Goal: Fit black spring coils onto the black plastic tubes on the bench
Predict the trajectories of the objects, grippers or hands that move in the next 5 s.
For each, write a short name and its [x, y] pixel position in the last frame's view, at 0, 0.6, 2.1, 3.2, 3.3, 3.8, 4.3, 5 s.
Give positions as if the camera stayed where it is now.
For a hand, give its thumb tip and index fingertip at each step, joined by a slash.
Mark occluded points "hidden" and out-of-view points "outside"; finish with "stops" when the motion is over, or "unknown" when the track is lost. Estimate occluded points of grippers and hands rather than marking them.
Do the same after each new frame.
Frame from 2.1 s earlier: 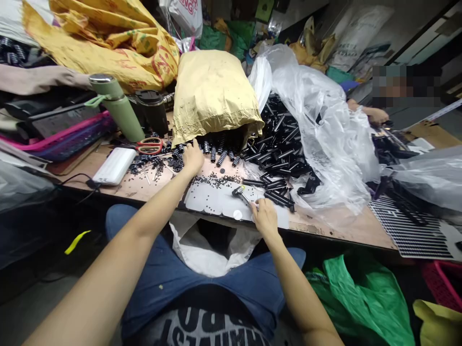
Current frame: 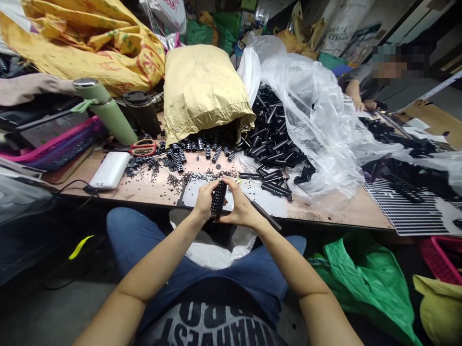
small hammer with black handle: [258, 208] [258, 208] [247, 199] [256, 202] stops
black spring coil: [217, 199] [224, 197] [227, 200] hidden hidden hidden hidden hidden
black spring coil: hidden hidden hidden [219, 187] [214, 182] [214, 181] [208, 184] [221, 191]
black plastic tube: hidden hidden hidden [232, 184] [224, 181] [221, 192] [216, 188] [227, 185]
left hand: [220, 181]/[224, 183] [227, 189]/[228, 181] [227, 202]/[229, 194] [229, 193]/[225, 196] [224, 185]/[220, 187] [221, 182]/[219, 182] [208, 169]/[218, 169] [224, 190]/[226, 186]
right hand: [217, 219]/[222, 179] [217, 208]/[223, 179] [244, 198]/[245, 202] [227, 186]/[225, 186] [221, 186]/[221, 168] [221, 196]/[221, 170] [211, 201]/[219, 168] [231, 176]/[216, 192]

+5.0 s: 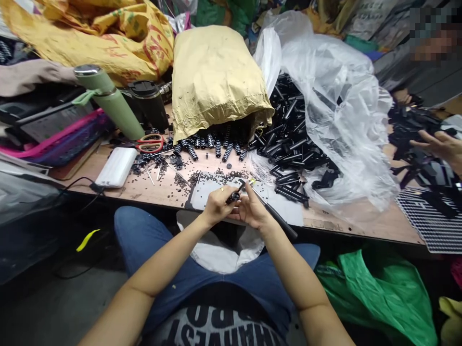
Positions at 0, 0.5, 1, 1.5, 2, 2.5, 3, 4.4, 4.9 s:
black spring coil: [232, 197] [217, 194] [232, 197] [232, 202] [233, 208] [234, 210] [239, 201] hidden hidden
black plastic tube: [240, 190] [251, 201] [242, 204] [249, 197] [238, 207] [238, 209] [242, 200] hidden hidden
left hand: [236, 196]/[239, 192] [219, 197]/[217, 189] [243, 199]/[238, 198] unknown
right hand: [244, 181]/[227, 197] [241, 213]/[260, 183] [235, 220]/[248, 185] [249, 201]/[250, 189] [231, 230]/[241, 185] [231, 226]/[240, 186] [262, 210]/[266, 203] [266, 205]/[271, 208] [277, 163]/[276, 161]

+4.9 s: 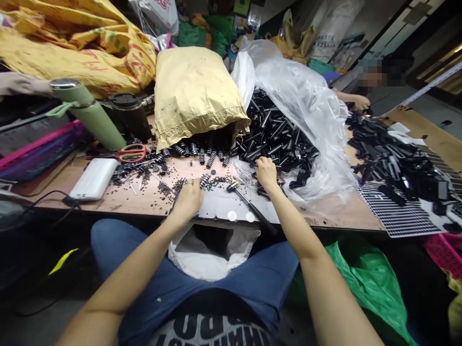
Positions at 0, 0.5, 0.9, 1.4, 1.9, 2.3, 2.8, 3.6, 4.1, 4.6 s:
small hammer with black handle: [251, 207] [251, 207] [251, 207] [251, 207] [251, 207] [251, 207] [251, 208] [235, 221] [252, 209] [255, 215]
black spring coil: [204, 181] [215, 193] [211, 194] [202, 193] [207, 198] [215, 206] [228, 201] [212, 205] [223, 238] hidden
black plastic tube: hidden [236, 184] [223, 196] [218, 187] [220, 199] [220, 205] [230, 201] [211, 204] [223, 240] hidden
left hand: [197, 188]/[197, 180] [222, 198]/[218, 189] [221, 197]/[218, 194] [214, 194]/[210, 193] [209, 184]/[216, 181] [220, 187]/[223, 188] [222, 207]/[229, 199] [235, 218]/[231, 197] [226, 181]/[226, 177] [218, 160]/[219, 152]
right hand: [256, 167]/[256, 165] [239, 171]/[240, 175] [219, 195]/[218, 197] [209, 199]/[224, 170] [217, 216]/[224, 176] [214, 223]/[219, 185] [236, 210]/[242, 196] [239, 223]/[238, 227] [254, 213]/[258, 218] [251, 162]/[256, 160]

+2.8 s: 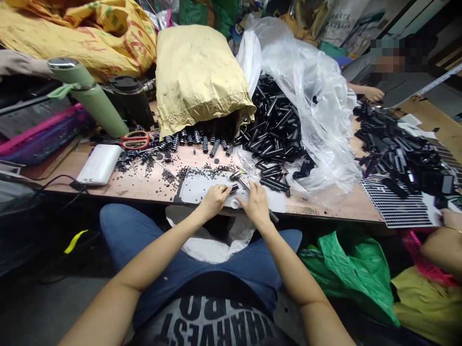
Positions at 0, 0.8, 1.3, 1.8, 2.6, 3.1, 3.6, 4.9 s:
small hammer with black handle: [254, 196] [240, 207] [256, 196] [260, 201] stops
black spring coil: [231, 189] [215, 193] [226, 224] hidden hidden hidden hidden hidden
black plastic tube: [233, 189] [215, 192] [226, 226] hidden hidden hidden hidden hidden
black spring coil: hidden hidden hidden [224, 145] [226, 177] [220, 188] [212, 190] [218, 191]
black plastic tube: hidden hidden hidden [260, 150] [235, 184] [235, 186] [237, 204] [233, 195]
left hand: [226, 195]/[232, 187] [238, 206]/[235, 186] [230, 169]/[230, 166] [222, 148]/[222, 141] [239, 180]/[235, 180] [228, 172]/[231, 173] [208, 194]/[211, 182] [225, 174]/[227, 169]
right hand: [239, 198]/[246, 185] [243, 209]/[242, 214] [257, 201]/[260, 206] [256, 151]/[260, 149] [240, 169]/[240, 169] [227, 200]/[238, 165] [229, 220]/[236, 189] [224, 215]/[237, 173]

